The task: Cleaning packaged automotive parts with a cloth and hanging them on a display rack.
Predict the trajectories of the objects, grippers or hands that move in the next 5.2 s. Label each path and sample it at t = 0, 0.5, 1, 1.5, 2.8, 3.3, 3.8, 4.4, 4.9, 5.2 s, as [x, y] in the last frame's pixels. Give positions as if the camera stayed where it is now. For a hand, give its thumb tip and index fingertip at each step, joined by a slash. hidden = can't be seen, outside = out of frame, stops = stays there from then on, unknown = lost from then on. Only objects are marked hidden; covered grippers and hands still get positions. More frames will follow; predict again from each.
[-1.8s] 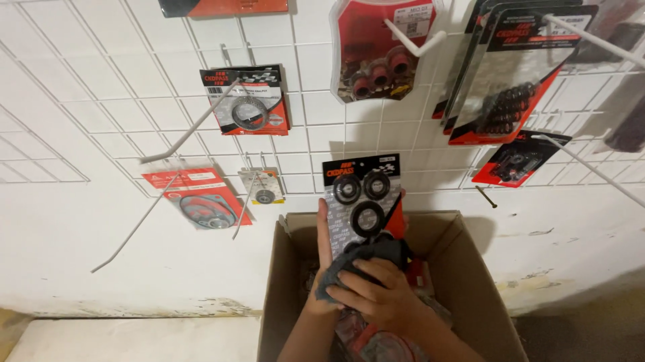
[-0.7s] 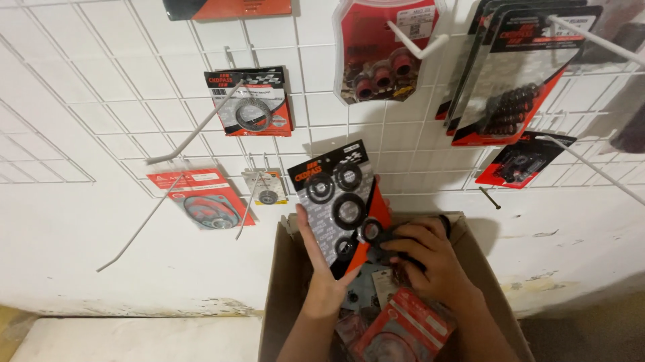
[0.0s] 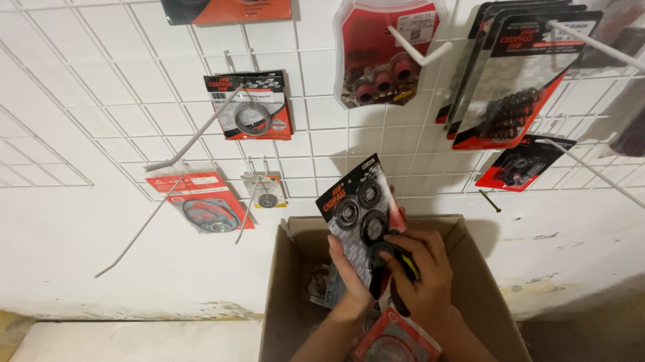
black and orange pack of five ring seals: [367, 226] [356, 221] [389, 229] [404, 231] [389, 234] [399, 237] [416, 258] [422, 270] [418, 273] [406, 241]
dark gray and yellow cloth: [394, 264] [396, 264] [391, 278] [413, 260] [432, 256] [450, 255] [482, 238] [449, 245] [441, 250] [401, 277]
left hand: [332, 240]/[354, 211] [321, 234]/[346, 199] [347, 230]/[383, 205] [371, 237]/[408, 224] [366, 239]/[378, 210] [395, 278]/[361, 221] [393, 232]/[432, 232] [412, 244]/[438, 238] [410, 240]/[429, 238] [377, 223]/[400, 223]
right hand: [383, 259]/[388, 240] [384, 264]/[388, 249] [377, 275]/[386, 256] [397, 255]/[407, 237] [422, 254]/[426, 239] [434, 254]/[438, 240] [461, 230]/[472, 216] [438, 239]/[450, 223] [425, 245]/[438, 227] [391, 282]/[394, 265]

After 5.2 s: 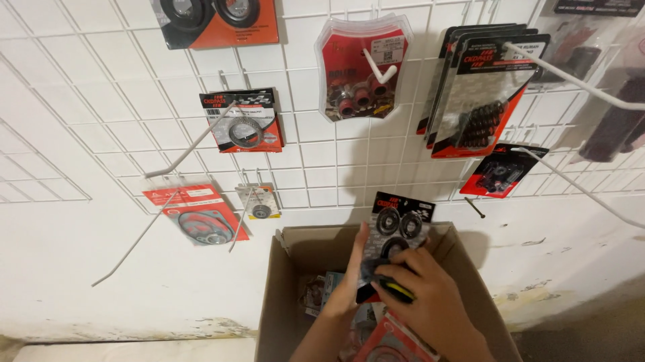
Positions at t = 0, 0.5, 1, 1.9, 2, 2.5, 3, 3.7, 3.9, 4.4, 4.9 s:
black and orange pack of five ring seals: [394, 247] [400, 251] [393, 247] [374, 241] [366, 237] [357, 233] [375, 243] [392, 253] [396, 259] [400, 268] [402, 269]
dark gray and yellow cloth: [389, 282] [411, 262] [385, 292] [399, 281] [398, 289] [422, 269] [423, 267] [437, 256] [452, 249] [455, 248] [446, 252]
left hand: [366, 231]/[388, 230] [372, 232]/[406, 236] [364, 227]/[397, 231] [335, 232]/[375, 211] [334, 229]/[378, 208] [317, 221]/[367, 201] [365, 250]/[354, 214] [352, 231]/[394, 225] [360, 234]/[400, 229] [378, 240]/[414, 244] [382, 241]/[412, 240]
right hand: [380, 287]/[382, 270] [395, 264]/[399, 250] [376, 299]/[375, 282] [388, 282]/[392, 265] [386, 289]/[387, 274] [407, 273]/[410, 259] [410, 264]/[415, 247] [422, 246]/[429, 231] [438, 235]/[446, 222] [438, 237]/[447, 223] [431, 246]/[438, 229]

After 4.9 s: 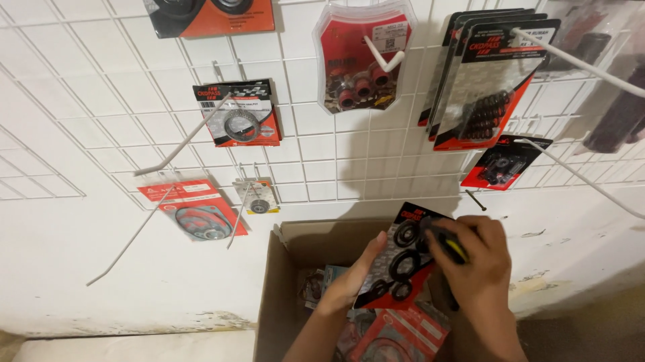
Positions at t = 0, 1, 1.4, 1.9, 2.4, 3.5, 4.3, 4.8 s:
black and orange pack of five ring seals: [402, 262] [402, 241] [407, 244] [402, 253] [378, 236] [376, 233] [393, 246] [394, 260]
dark gray and yellow cloth: [447, 245] [404, 266] [415, 266] [428, 253] [396, 275] [389, 290] [404, 228] [401, 243]
left hand: [382, 234]/[412, 233] [373, 231]/[394, 223] [379, 238]/[407, 229] [377, 236]/[403, 215] [352, 235]/[375, 214] [332, 229]/[362, 208] [368, 233]/[402, 224] [385, 237]/[402, 223]
right hand: [432, 239]/[439, 222] [394, 260]/[400, 245] [404, 262]/[409, 245] [410, 252]/[418, 235] [386, 272]/[391, 258] [377, 300]/[377, 282] [406, 245]/[410, 219] [406, 246]/[409, 224]

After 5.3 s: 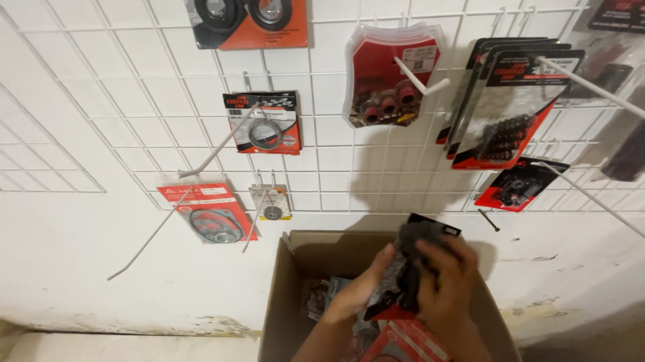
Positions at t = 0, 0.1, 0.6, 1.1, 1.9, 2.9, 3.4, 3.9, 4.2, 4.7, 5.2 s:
black and orange pack of five ring seals: [402, 274] [402, 269] [409, 275] [409, 273] [372, 240] [420, 252] [420, 263] [379, 239] [356, 225] [332, 217] [333, 201]
dark gray and yellow cloth: [415, 253] [434, 245] [436, 240] [425, 247] [390, 266] [400, 261] [411, 256] [414, 250] [400, 283] [346, 337] [346, 337]
left hand: [392, 248]/[414, 242] [383, 242]/[415, 244] [371, 234]/[406, 249] [381, 244]/[415, 242] [340, 245]/[380, 213] [394, 259]/[398, 237] [380, 254]/[408, 249] [341, 235]/[364, 219] [314, 230]/[334, 212] [312, 242]/[328, 206] [334, 286]/[264, 198]
right hand: [422, 264]/[425, 243] [430, 255]/[434, 233] [422, 266]/[404, 247] [415, 271]/[402, 249] [387, 271]/[394, 248] [396, 275]/[399, 252] [418, 265]/[417, 242] [405, 264]/[407, 241] [396, 274]/[394, 258] [385, 289]/[375, 262] [369, 283]/[356, 248]

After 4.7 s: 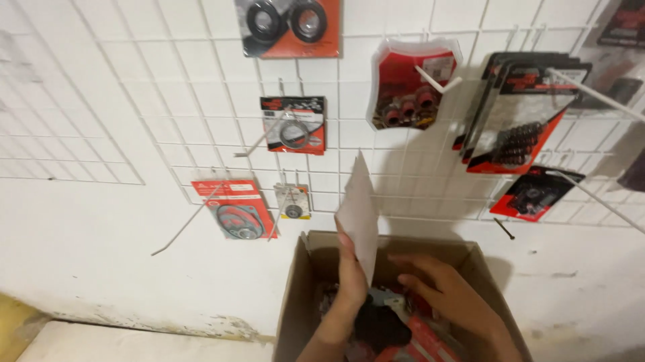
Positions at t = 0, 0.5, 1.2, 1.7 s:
black and orange pack of five ring seals: [359, 216] [368, 192] outside outside
left hand: [341, 237]/[355, 208] [373, 252]/[320, 180] outside outside
right hand: [406, 286]/[397, 263] [395, 271]/[383, 241] outside outside

